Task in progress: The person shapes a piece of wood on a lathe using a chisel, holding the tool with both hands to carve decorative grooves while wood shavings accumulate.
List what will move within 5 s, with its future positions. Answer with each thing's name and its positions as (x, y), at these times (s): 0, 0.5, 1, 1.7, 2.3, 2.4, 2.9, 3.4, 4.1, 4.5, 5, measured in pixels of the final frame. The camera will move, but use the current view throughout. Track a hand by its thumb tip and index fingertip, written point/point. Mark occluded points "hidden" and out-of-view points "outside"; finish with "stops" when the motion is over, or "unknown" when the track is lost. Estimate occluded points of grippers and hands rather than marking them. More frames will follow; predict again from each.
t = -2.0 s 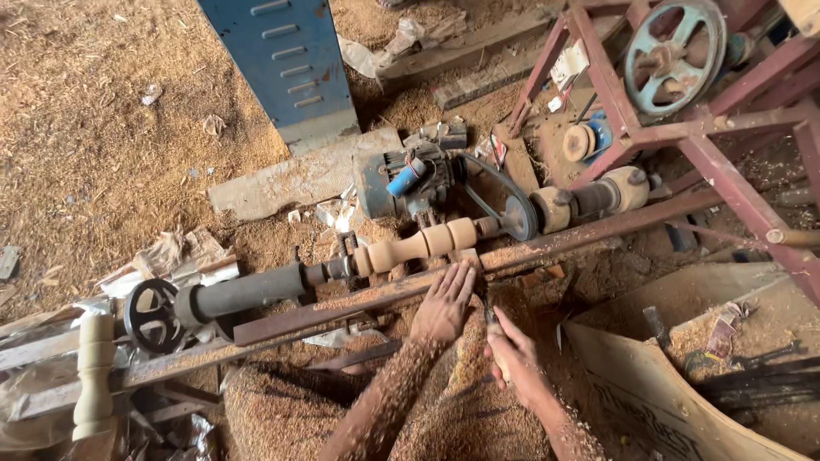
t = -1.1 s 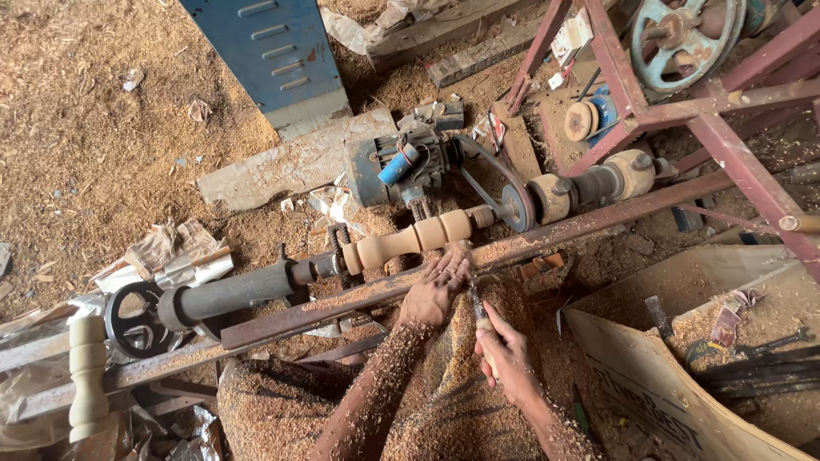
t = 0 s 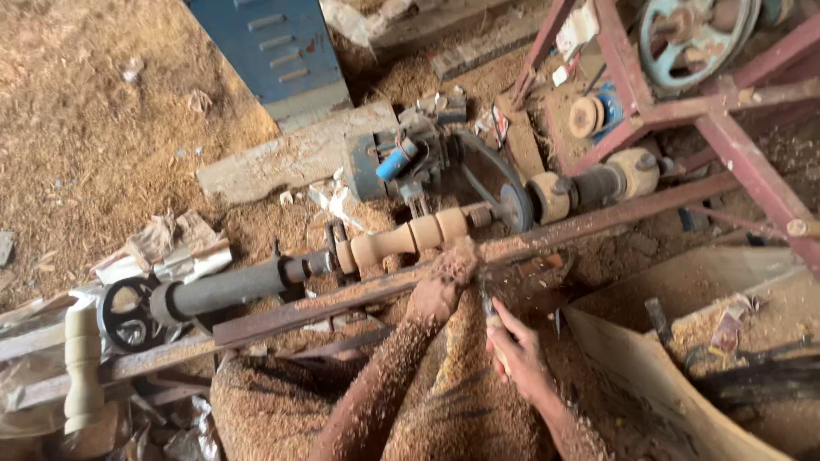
wood-handled turning chisel: (488, 310) (498, 306) (496, 304) (482, 307) (475, 308) (474, 314) (468, 314) (462, 315) (431, 315) (411, 310) (405, 306)
left hand: (452, 298)/(463, 281) (460, 295)/(473, 274) (457, 296)/(469, 278) (440, 312)/(449, 286) (439, 306)/(446, 280) (440, 309)/(448, 282) (429, 312)/(440, 284) (428, 300)/(437, 287) (406, 301)/(413, 292) (399, 303)/(405, 289) (391, 302)/(401, 287)
right hand: (491, 331)/(497, 301) (506, 331)/(506, 299) (504, 328)/(505, 293) (489, 331)/(493, 298) (480, 333)/(486, 300) (477, 340)/(484, 307) (472, 336)/(475, 306) (459, 340)/(471, 307) (415, 340)/(443, 310) (387, 334)/(424, 311) (382, 329)/(414, 308)

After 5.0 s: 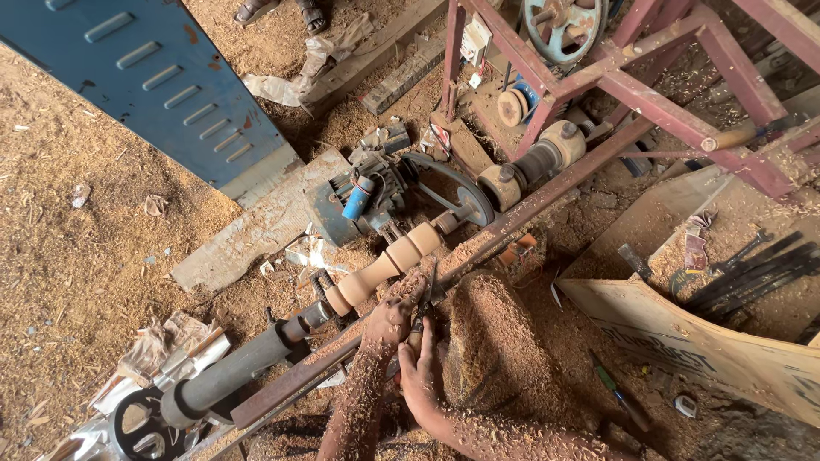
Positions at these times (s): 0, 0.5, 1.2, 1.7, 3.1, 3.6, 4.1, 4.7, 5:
wood-handled turning chisel: (418, 324) (418, 323) (452, 321) (469, 314) (523, 263) (496, 307) (478, 320) stops
left hand: (403, 326)/(409, 309) (403, 322)/(414, 300) (433, 301)/(445, 262) (434, 305)/(446, 271) (475, 286)/(480, 245) (469, 301)/(453, 271) (439, 317)/(444, 286) (444, 323)/(448, 286) (448, 318)/(448, 280)
right hand: (402, 351)/(426, 322) (404, 346)/(427, 318) (450, 346)/(460, 309) (474, 338)/(474, 304) (548, 272)/(526, 252) (517, 328)/(504, 299) (487, 342)/(481, 309) stops

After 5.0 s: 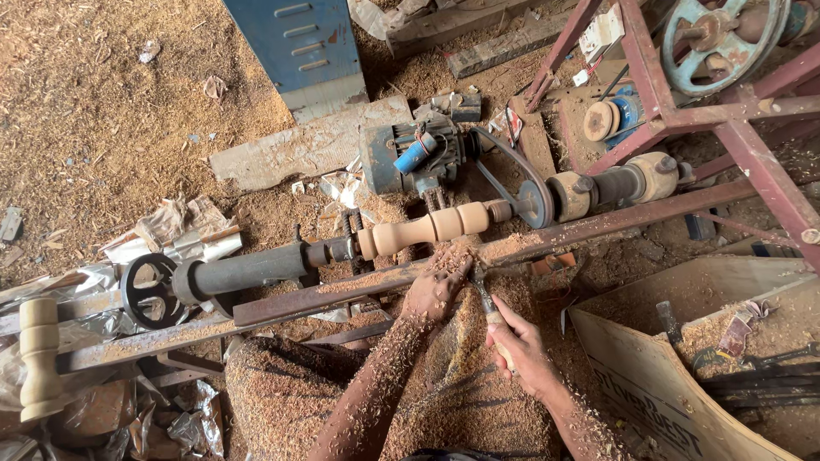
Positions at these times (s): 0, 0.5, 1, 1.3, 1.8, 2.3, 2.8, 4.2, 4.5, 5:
wood-handled turning chisel: (488, 307) (483, 309) (478, 312) (474, 311) (473, 311) (469, 314) (471, 308) (472, 311) (476, 311) (480, 310)
left hand: (454, 295)/(467, 259) (455, 297)/(472, 269) (439, 291)/(459, 260) (443, 292)/(460, 264) (436, 292)/(457, 258) (442, 287)/(452, 258) (447, 290)/(451, 256) (437, 299)/(443, 289) stops
right hand: (493, 330)/(496, 296) (486, 332)/(490, 299) (480, 335)/(485, 301) (476, 336)/(482, 302) (473, 335)/(480, 301) (469, 337)/(477, 304) (471, 334)/(480, 302) (473, 335)/(480, 301) (476, 335)/(484, 300) (483, 331)/(489, 298)

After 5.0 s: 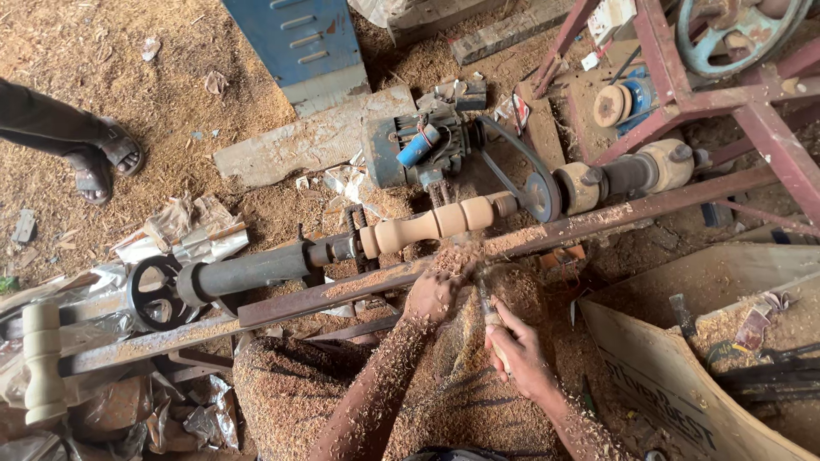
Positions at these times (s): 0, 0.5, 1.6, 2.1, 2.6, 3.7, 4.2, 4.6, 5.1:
wood-handled turning chisel: (488, 309) (491, 308) (481, 311) (473, 310) (465, 310) (425, 309) (417, 307) stops
left hand: (451, 297)/(456, 287) (454, 296)/(459, 286) (443, 302)/(446, 289) (437, 299)/(441, 289) (432, 289)/(436, 284) (403, 291)/(412, 287) (398, 294)/(404, 292) stops
right hand: (491, 332)/(497, 298) (496, 330)/(500, 297) (483, 332)/(487, 298) (474, 335)/(479, 301) (464, 335)/(478, 302) (404, 334)/(437, 306) (391, 333)/(427, 309) stops

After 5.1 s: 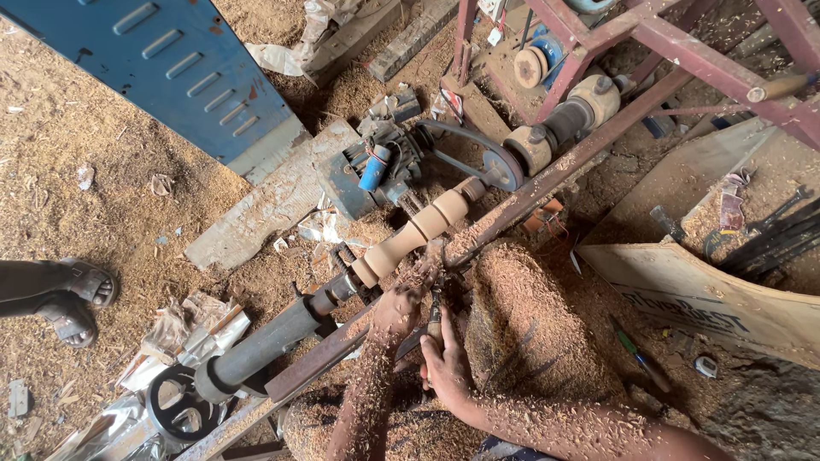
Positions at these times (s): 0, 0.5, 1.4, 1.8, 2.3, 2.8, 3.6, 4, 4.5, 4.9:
wood-handled turning chisel: (436, 310) (440, 308) (474, 295) (495, 285) (500, 280) (515, 266) (528, 239) (529, 235) (500, 308) (513, 273)
left hand: (414, 310)/(414, 308) (414, 307)/(413, 307) (440, 286)/(452, 261) (459, 278)/(464, 248) (461, 287)/(463, 271) (468, 267)/(473, 238) (491, 259)/(480, 232) (493, 260)/(481, 229) (464, 311)/(465, 276) (467, 313)/(457, 313)
right hand: (422, 342)/(446, 308) (430, 340)/(449, 302) (480, 324)/(479, 284) (506, 303)/(498, 274) (513, 297)/(503, 267) (532, 279)/(516, 252) (553, 243)/(530, 229) (553, 241)/(530, 227) (516, 331)/(506, 297) (537, 290)/(523, 263)

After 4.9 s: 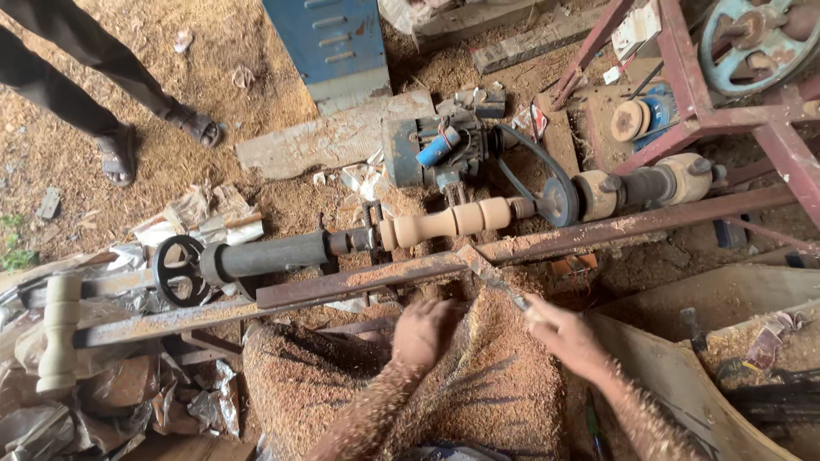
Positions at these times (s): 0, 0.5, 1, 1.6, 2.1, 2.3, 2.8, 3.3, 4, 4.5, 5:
wood-handled turning chisel: (515, 297) (520, 265) stops
left hand: (454, 314)/(445, 310) (490, 291)/(473, 253) (493, 290)/(470, 252) (490, 289)/(469, 252) (488, 288)/(469, 253) (489, 289)/(469, 252) (481, 287)/(468, 252) (470, 287)/(467, 250) (471, 282)/(469, 251) (481, 276)/(476, 245) (477, 266)/(474, 243)
right hand: (530, 324)/(529, 292) (537, 280)/(529, 258) (537, 279)/(530, 257) (536, 280)/(530, 257) (533, 281)/(527, 256) (533, 281)/(527, 256) (532, 284)/(527, 258) (535, 283)/(530, 261) (531, 284)/(527, 260) (533, 289)/(524, 259) (529, 280)/(521, 252)

